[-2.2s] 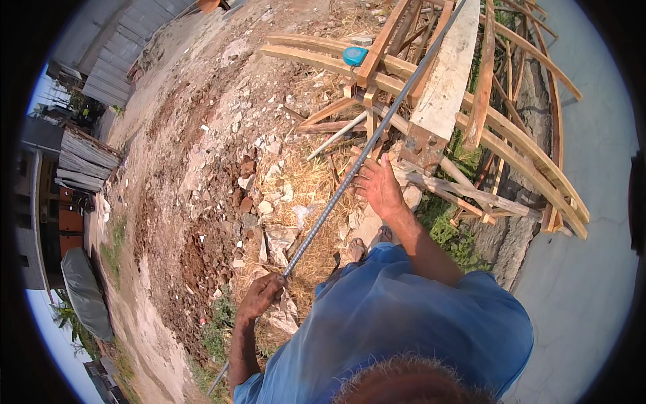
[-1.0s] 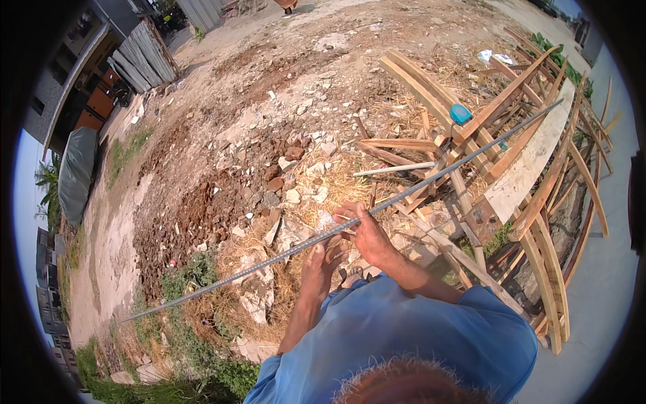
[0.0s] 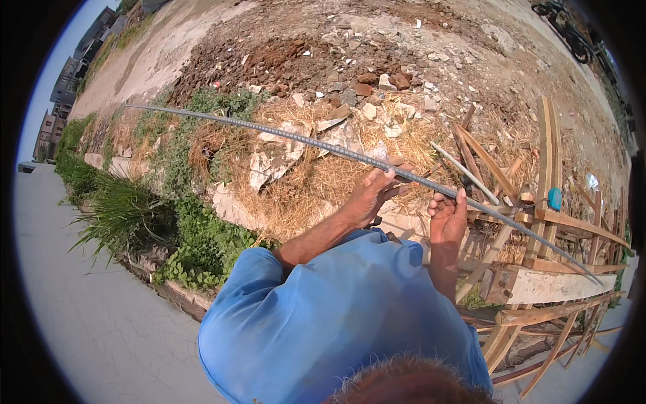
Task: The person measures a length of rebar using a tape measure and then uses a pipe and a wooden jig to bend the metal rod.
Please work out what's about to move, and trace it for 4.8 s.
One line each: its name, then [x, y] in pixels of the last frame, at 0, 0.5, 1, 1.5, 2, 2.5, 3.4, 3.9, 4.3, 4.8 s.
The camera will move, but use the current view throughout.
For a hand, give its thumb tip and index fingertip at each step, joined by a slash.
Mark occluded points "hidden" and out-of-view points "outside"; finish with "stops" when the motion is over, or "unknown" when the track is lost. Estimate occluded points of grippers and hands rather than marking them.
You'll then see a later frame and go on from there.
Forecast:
long ribbed steel rebar: [389, 169] [401, 166] [396, 157] [411, 168] [416, 167] [412, 163] [421, 171] [411, 158] [423, 172] [423, 168]
left hand: [385, 168]/[398, 161] [396, 180]/[408, 162] [395, 166]/[412, 155] [404, 174]/[419, 165] [412, 174]/[422, 164] [407, 168]/[419, 161] [395, 159]/[405, 150] [404, 161]/[415, 153] [397, 162]/[411, 153] [398, 161]/[411, 150]
right hand: [465, 192]/[448, 192] [461, 189]/[442, 182] [463, 188]/[445, 177] [464, 194]/[447, 184] [472, 210]/[458, 196] [473, 219]/[459, 204] [462, 205]/[444, 192] [472, 215]/[456, 204] [466, 216]/[452, 205] [460, 205]/[442, 201]

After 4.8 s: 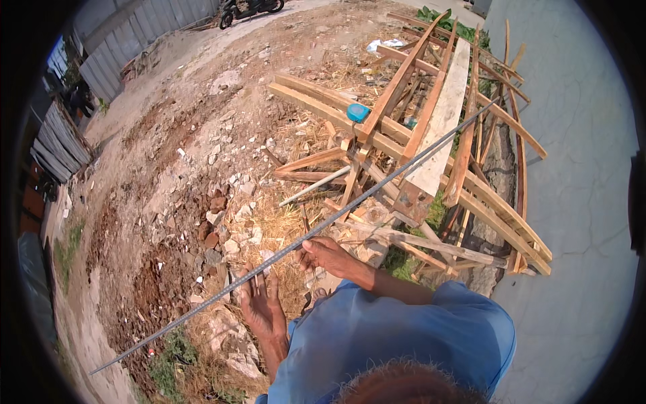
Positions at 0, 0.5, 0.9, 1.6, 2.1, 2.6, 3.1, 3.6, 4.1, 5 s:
long ribbed steel rebar: [260, 269] [241, 283] [238, 282] [236, 262] [213, 219] [177, 248] [213, 209] [300, 136] [292, 154] [354, 115]
left hand: [243, 293]/[244, 271] [244, 294]/[245, 270] [240, 295]/[244, 271] [225, 269]/[231, 249] [198, 236]/[211, 203] [96, 308]/[96, 271] [33, 231]/[40, 207] [46, 133]/[55, 114] [42, 116]/[52, 97] [319, 13]/[323, 22]
right hand: [306, 244]/[299, 257] [299, 274]/[294, 275] [311, 271]/[307, 272] [316, 262]/[312, 259] [430, 165]/[439, 148] [447, 147]/[450, 137] [439, 191]/[449, 184] [419, 182]/[435, 174] [418, 212]/[439, 205] [393, 304]/[398, 310]

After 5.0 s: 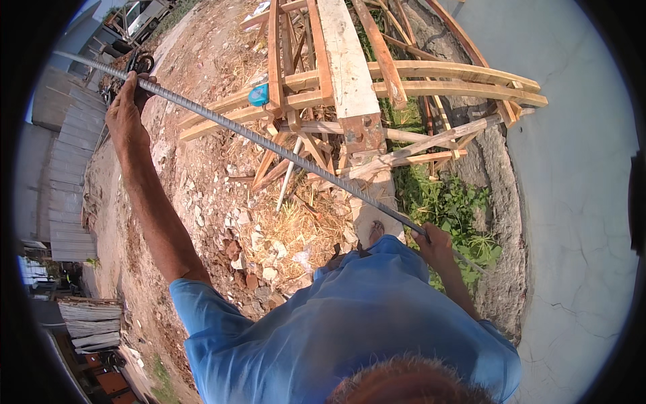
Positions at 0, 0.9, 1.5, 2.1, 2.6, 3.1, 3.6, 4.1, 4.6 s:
long ribbed steel rebar: [224, 121] [366, 119] [370, 126] [365, 134] [364, 135] [364, 137] [361, 130] [365, 135] [366, 140]
left hand: [131, 77]/[143, 75] [366, 112]/[365, 124] [375, 128]/[367, 135] [367, 140]/[349, 146] [368, 143]/[352, 149] [369, 144]/[354, 150] [368, 144]/[354, 150] [372, 145]/[357, 151] [367, 149]/[361, 158]
right hand: [415, 235]/[424, 237] [396, 324]/[403, 322] [374, 277]/[381, 275] [379, 278]/[381, 278] [384, 278]/[386, 275] stops

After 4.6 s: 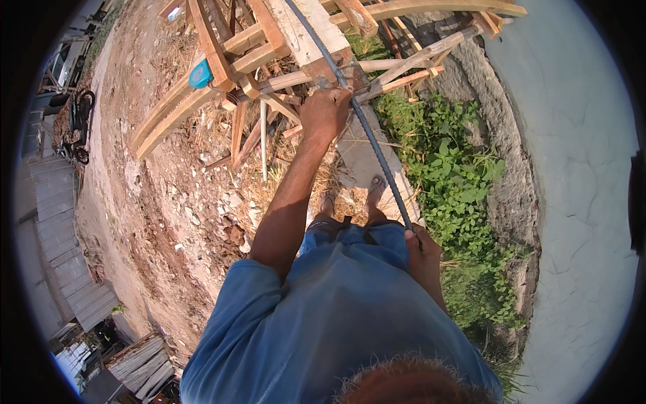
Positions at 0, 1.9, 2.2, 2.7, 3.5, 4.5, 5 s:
long ribbed steel rebar: [343, 83] [450, 60] [439, 80] [367, 88] [355, 108] [404, 195] [381, 156]
white pipe with bending head: [263, 137] [263, 128] [261, 143] [302, 203] [389, 233] [393, 213] [387, 340]
left hand: [348, 92]/[343, 104] [274, 107]/[269, 105] [273, 129]/[269, 125] [313, 202]/[302, 198] [404, 248]/[407, 239] [381, 251]/[404, 224] [403, 199]/[413, 200]
right hand: [410, 233]/[408, 229] [441, 237]/[449, 245] [430, 231]/[438, 244] [416, 231]/[429, 227] [403, 252]/[414, 245] [408, 202]/[404, 199] [406, 349]/[403, 347]

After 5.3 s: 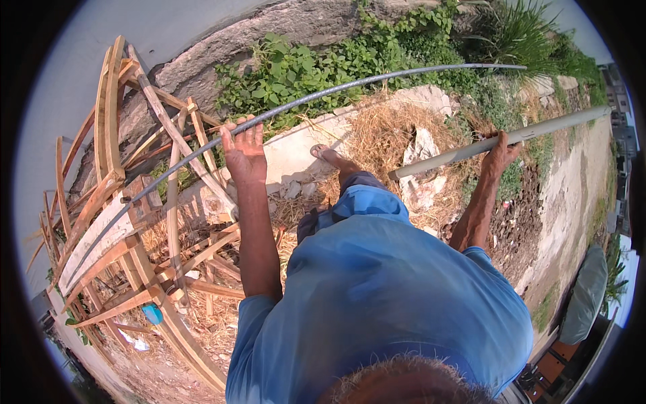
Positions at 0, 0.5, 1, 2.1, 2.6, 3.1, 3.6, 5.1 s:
long ribbed steel rebar: [161, 179] [144, 194] [138, 200] [139, 197] [141, 198] [143, 200] [140, 202] [137, 195]
white pipe with bending head: [500, 140] outside [198, 52] [145, 88] [147, 84] [157, 85] [166, 63] [215, 29]
left hand: [222, 130]/[233, 126] [228, 128]/[239, 119] [229, 136]/[243, 125] [238, 131]/[254, 119] [233, 131]/[252, 122] [232, 146]/[251, 127] [233, 168]/[255, 155] [239, 196]/[264, 207]
right hand: [503, 130]/[511, 132] [445, 2]/outside [231, 21]/[228, 14] [139, 58]/[132, 63] [144, 55]/[139, 53] [158, 33]/[152, 33] [180, 6]/[170, 6] outside

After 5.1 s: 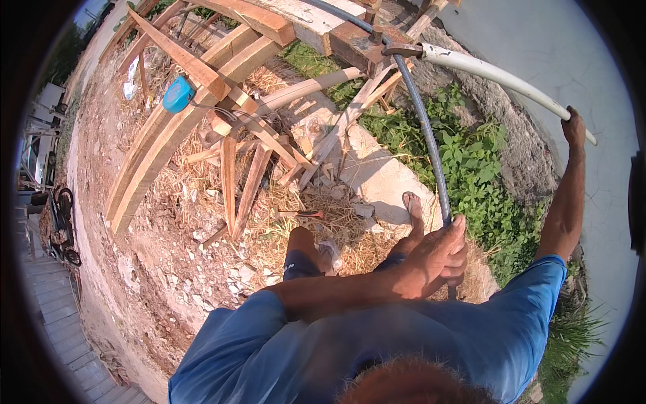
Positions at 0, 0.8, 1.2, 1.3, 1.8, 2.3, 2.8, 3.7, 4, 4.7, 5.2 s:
long ribbed steel rebar: [389, 43] [369, 50] [394, 86] [396, 85] [381, 57] [375, 53] [363, 53] [320, 54] [333, 58] [328, 51] [356, 56]
white pipe with bending head: [515, 84] [484, 65] [459, 78] [521, 149] [469, 374] [501, 393] [535, 303] [507, 205] [510, 207] [557, 135] [552, 136]
left hand: [450, 216]/[444, 251] [438, 223]/[432, 250] [435, 210]/[429, 235] [439, 206]/[431, 229] [439, 184]/[426, 204] [446, 181]/[432, 198] [443, 184]/[434, 202] [409, 171]/[414, 187] [422, 178]/[425, 194] [449, 254]/[446, 261] [422, 340]/[418, 346]
right hand: [561, 114]/[562, 102] [534, 80]/[531, 64] [592, 141]/[593, 134] [595, 241]/[601, 239] [435, 386]/[436, 391] [479, 387]/[472, 389] [511, 319]/[508, 324] [528, 242]/[528, 236] [534, 247]/[534, 243] [573, 203]/[572, 196] [571, 178]/[568, 169]

